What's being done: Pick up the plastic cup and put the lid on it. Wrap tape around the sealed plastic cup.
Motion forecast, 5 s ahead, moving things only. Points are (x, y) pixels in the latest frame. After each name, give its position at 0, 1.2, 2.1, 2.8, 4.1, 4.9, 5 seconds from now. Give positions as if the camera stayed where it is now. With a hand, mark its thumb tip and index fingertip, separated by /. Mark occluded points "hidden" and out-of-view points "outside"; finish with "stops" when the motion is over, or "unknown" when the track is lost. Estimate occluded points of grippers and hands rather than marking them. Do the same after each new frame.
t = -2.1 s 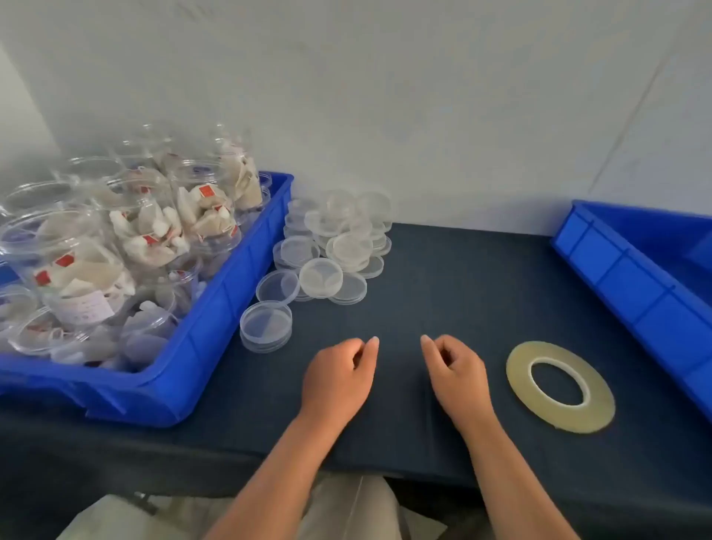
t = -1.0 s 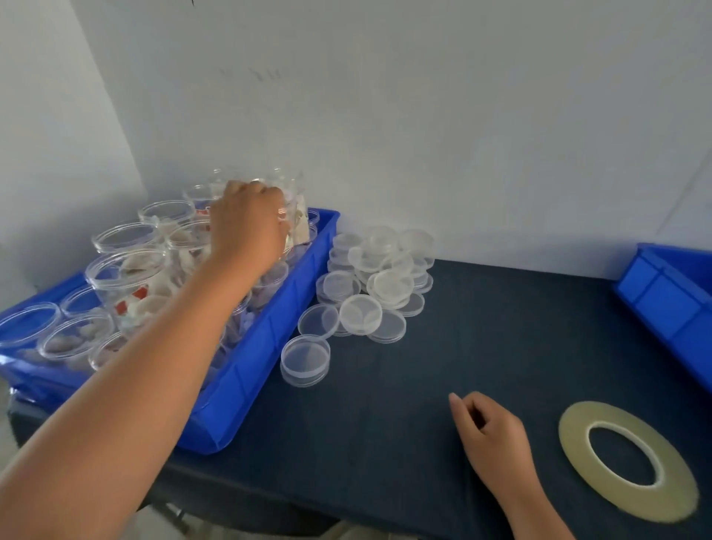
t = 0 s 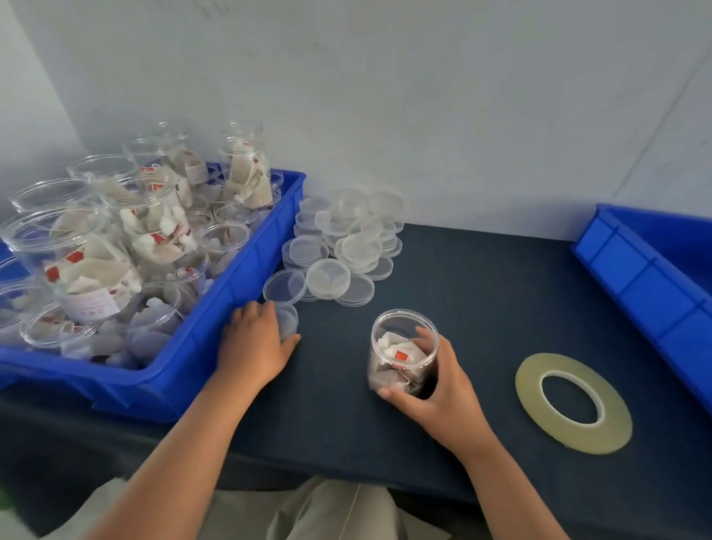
clear plastic cup with tea bags: (402, 354) (416, 374) (433, 394) (430, 457) (436, 389) (443, 389) (443, 389)
round translucent plastic lid: (278, 321) (417, 340) (446, 362) (444, 428) (442, 359) stops
yellowish tape roll: (573, 402) (573, 402) (573, 402) (573, 402) (552, 419) (508, 440) (504, 441)
left hand: (300, 337)/(268, 306) (453, 362)/(415, 304) (454, 436)/(463, 335) (468, 490)/(469, 378) (466, 406)/(460, 345) (501, 438)/(498, 439) (493, 439)/(495, 443)
right hand: (379, 393)/(411, 331) (386, 385)/(400, 341) (403, 411)/(434, 350) (400, 475)/(420, 385) (513, 441)/(539, 445) (535, 473)/(493, 470) (529, 473)/(490, 474)

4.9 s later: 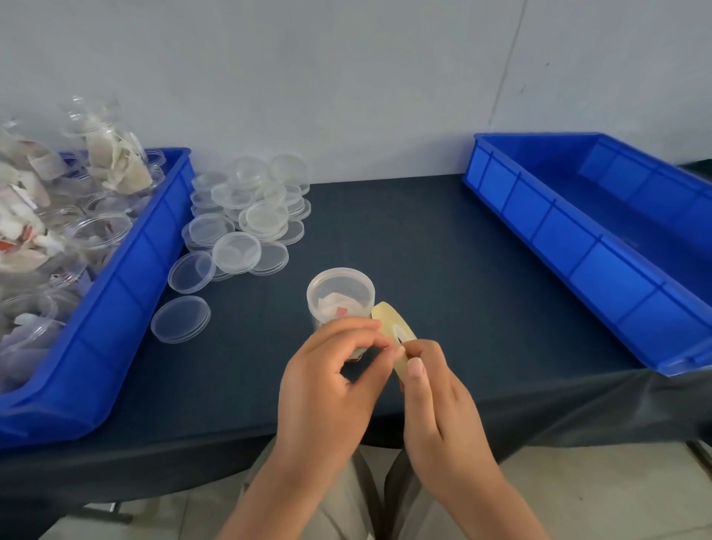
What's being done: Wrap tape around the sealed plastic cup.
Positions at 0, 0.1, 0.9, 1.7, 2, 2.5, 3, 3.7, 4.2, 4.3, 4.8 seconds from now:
clear plastic cup with tea bags: (342, 315) (342, 315) (342, 315) (342, 315) (342, 315) (342, 315) (342, 315) (342, 315) (342, 317) (342, 316) (336, 355)
yellowish tape roll: (398, 343) (397, 346) (398, 352) (389, 358) (390, 365) (395, 397) (407, 337) (403, 341) (406, 330) (404, 328) (398, 346)
left hand: (392, 344)/(391, 345) (391, 348)/(391, 350) (376, 361)/(380, 361) (381, 382)/(379, 356) (363, 367)/(368, 360) (361, 341)/(368, 341) (373, 334)/(377, 340) (365, 340)/(371, 341) (376, 318)/(313, 278) (368, 313)/(317, 278) (336, 309)/(324, 283)
right hand: (417, 361)/(394, 373) (415, 363)/(394, 377) (390, 384)/(384, 369) (392, 386)/(379, 376) (371, 391)/(388, 339) (396, 363)/(380, 349) (403, 353)/(380, 356) (400, 348)/(384, 346) (396, 321)/(391, 327) (396, 318)/(390, 327) (378, 312)/(374, 319)

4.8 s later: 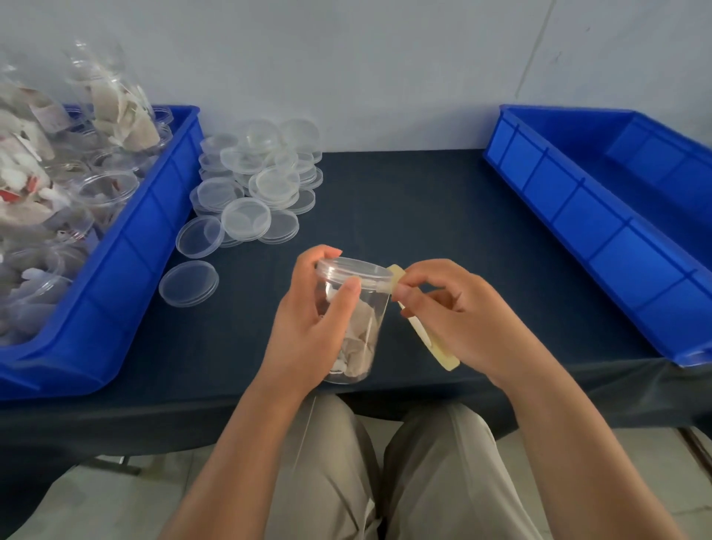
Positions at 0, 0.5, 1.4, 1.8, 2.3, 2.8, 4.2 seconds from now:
clear plastic cup with tea bags: (352, 325) (350, 328) (330, 346) (326, 353) (336, 361) (341, 353) (328, 369)
round translucent plastic lid: (356, 273) (356, 276) (341, 293) (338, 295) (350, 298) stops
yellowish tape roll: (424, 317) (420, 318) (417, 330) (418, 329) (418, 328) (418, 328) (409, 340)
left hand: (353, 278)/(340, 251) (393, 300)/(343, 253) (349, 298)/(330, 264) (337, 297)/(328, 271) (340, 297)/(353, 307) (376, 315)/(333, 260) (315, 289)/(348, 303)
right hand: (396, 284)/(390, 291) (391, 290)/(385, 293) (385, 329)/(385, 310) (398, 313)/(375, 309) (393, 306)/(374, 308) (381, 308)/(375, 318) (394, 313)/(377, 310)

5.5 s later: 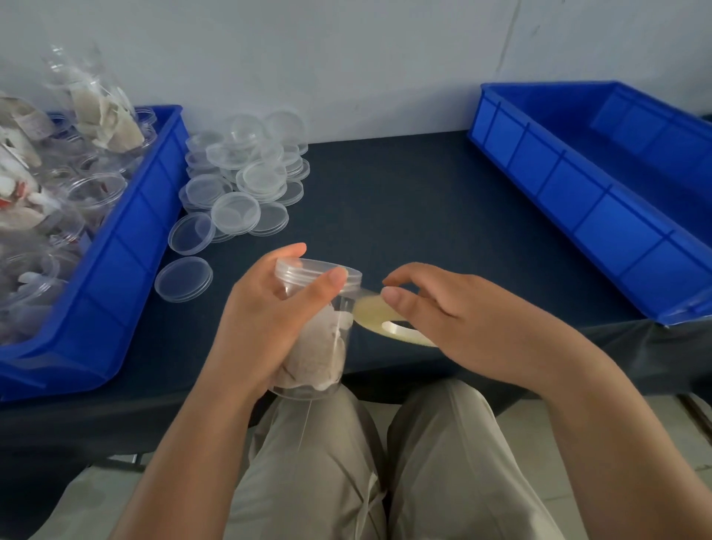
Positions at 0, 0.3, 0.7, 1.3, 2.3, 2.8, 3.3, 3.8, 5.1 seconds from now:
clear plastic cup with tea bags: (313, 334) (316, 343) (314, 354) (325, 338) (317, 345) (318, 347) (315, 332) (331, 339) (325, 358)
round translucent plastic lid: (319, 273) (321, 276) (322, 283) (335, 280) (320, 287) (324, 293) (325, 289) (325, 278) (325, 294)
yellowish tape roll: (405, 321) (389, 293) (384, 298) hidden (379, 286) (397, 300) (387, 274) (430, 276) (421, 274)
left hand: (338, 271)/(308, 236) (313, 264)/(333, 275) (293, 272)/(347, 282) (322, 274)/(316, 233) (329, 308)/(320, 254) (337, 325)/(328, 267) (358, 321)/(320, 266) (340, 307)/(323, 244) (335, 301)/(338, 248)
right hand: (390, 287)/(383, 289) (389, 282)/(402, 314) (380, 288)/(401, 314) (376, 295)/(421, 332) (385, 302)/(368, 311) (383, 304)/(369, 308) (374, 281)/(362, 292) (395, 290)/(380, 267) (369, 293)/(353, 273)

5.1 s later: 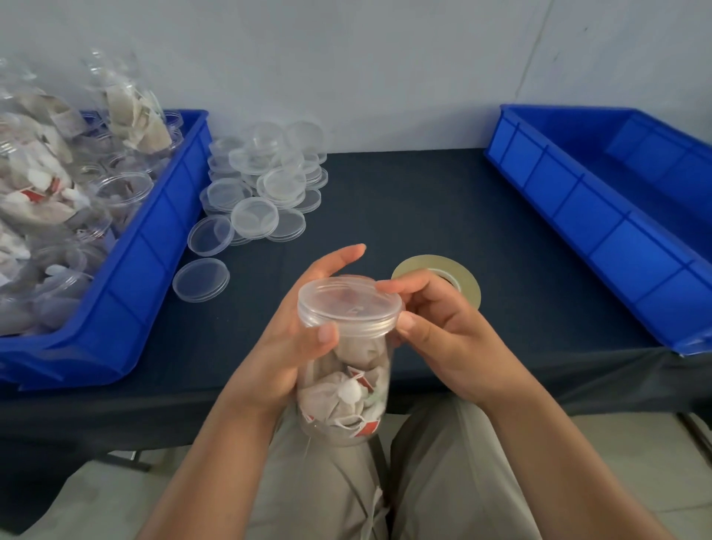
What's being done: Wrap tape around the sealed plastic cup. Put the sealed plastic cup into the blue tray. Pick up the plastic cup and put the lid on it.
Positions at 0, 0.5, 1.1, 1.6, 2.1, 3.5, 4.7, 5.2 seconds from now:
clear plastic cup with tea bags: (346, 367) (314, 342) (347, 325) (514, 136) hidden (524, 122) stops
round translucent plastic lid: (349, 304) (320, 289) (354, 281) (550, 92) hidden (528, 110) stops
clear plastic cup with tea bags: (37, 184) (37, 184) (37, 184) hidden hidden hidden outside outside
left hand: (362, 312)/(360, 259) (315, 289)/(321, 241) (323, 242)/(351, 241) (310, 232)/(345, 231) unknown
right hand: (395, 306)/(378, 285) (354, 296)/(342, 278) (374, 309)/(370, 268) (508, 125)/(549, 67) unknown

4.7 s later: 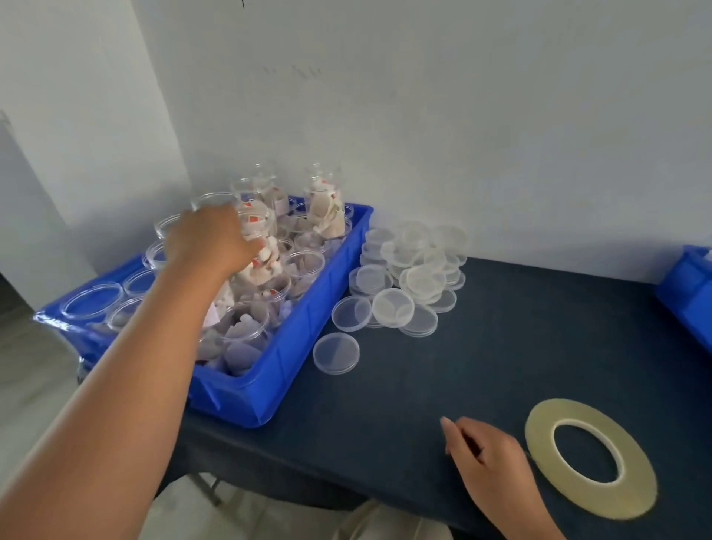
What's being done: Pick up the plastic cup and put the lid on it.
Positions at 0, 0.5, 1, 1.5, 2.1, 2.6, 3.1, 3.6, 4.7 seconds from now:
clear plastic cup with tea bags: (256, 243) (275, 208) (467, 391) (474, 400) (482, 400) (486, 399) (491, 409) (495, 415) (527, 442)
round translucent plastic lid: (336, 353) (336, 353) (336, 353) (338, 351) (355, 364) (402, 324) (465, 383) (470, 388) (496, 392)
left hand: (261, 242)/(234, 218) (280, 199)/(273, 197) (465, 412)/(465, 408) (368, 366)/(340, 342) (369, 379)/(361, 361) (431, 331)/(416, 303) (496, 410)/(490, 332) (524, 435)/(514, 393) (571, 435)/(526, 346)
right hand: (445, 425)/(462, 462) (444, 424)/(461, 459) (425, 423)/(470, 365) (429, 430)/(484, 380) (428, 431)/(484, 380) (430, 427)/(483, 377) (433, 424)/(474, 373) (433, 428)/(471, 379) (460, 453)/(494, 396)

